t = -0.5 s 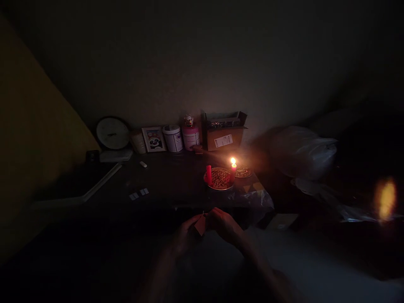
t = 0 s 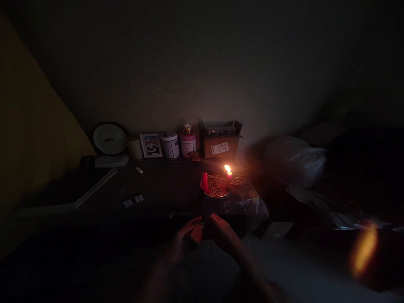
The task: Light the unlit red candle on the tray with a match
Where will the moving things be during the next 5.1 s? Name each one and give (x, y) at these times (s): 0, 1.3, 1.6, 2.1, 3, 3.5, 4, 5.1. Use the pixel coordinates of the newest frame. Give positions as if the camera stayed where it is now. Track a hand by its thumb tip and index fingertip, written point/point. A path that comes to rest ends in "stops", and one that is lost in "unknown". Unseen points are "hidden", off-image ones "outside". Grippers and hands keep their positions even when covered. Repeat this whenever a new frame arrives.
small matchbox: (197, 232) (193, 220) (194, 219) (197, 221) (196, 222) (205, 217) (204, 215) (203, 214)
left hand: (196, 224)/(201, 217) (188, 216)/(192, 212) (196, 222)/(194, 214) (190, 218)/(191, 213) (196, 219)/(195, 217) (203, 214)/(203, 213) (204, 212)/(204, 212) (202, 209)/(202, 210)
right hand: (207, 226)/(205, 227) (201, 226)/(198, 231) (203, 223)/(200, 227) (208, 221)/(203, 224) (206, 220)/(203, 223) (216, 214)/(213, 214) (221, 212)/(218, 211) (230, 207)/(227, 202)

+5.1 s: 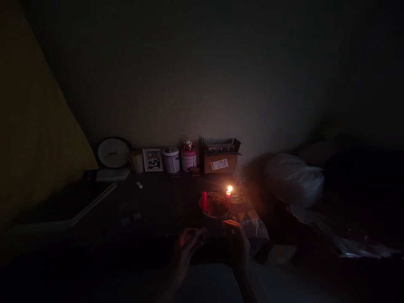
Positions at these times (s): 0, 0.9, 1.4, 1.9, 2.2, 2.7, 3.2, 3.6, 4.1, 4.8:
small matchbox: (199, 237) (200, 237) (202, 237) (197, 238) (185, 240) (181, 243) stops
wooden matchstick: (225, 222) (224, 223) (215, 228) (223, 223) (229, 221) (230, 222) (227, 216) (222, 209) (213, 197) (207, 192)
left hand: (199, 231)/(199, 232) (197, 231)/(197, 232) (202, 231)/(201, 232) (196, 233)/(195, 233) (183, 234)/(185, 234) (179, 237)/(180, 233) (178, 237)/(178, 234) (176, 236)/(176, 234) (176, 235)/(177, 233) (170, 234)/(176, 229)
right hand: (227, 229)/(224, 224) (227, 229)/(225, 225) (221, 240)/(215, 237) (229, 227)/(227, 226) (233, 224)/(232, 224) (234, 225)/(233, 225) (231, 219)/(231, 219) (227, 212)/(226, 210) (217, 201)/(218, 201) (211, 194)/(211, 195)

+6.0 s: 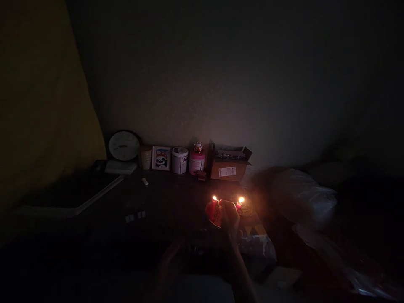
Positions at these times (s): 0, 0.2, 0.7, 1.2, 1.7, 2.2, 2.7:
wooden matchstick: (217, 200) (218, 200) (220, 201) (244, 215) (269, 231) (269, 226) (260, 221)

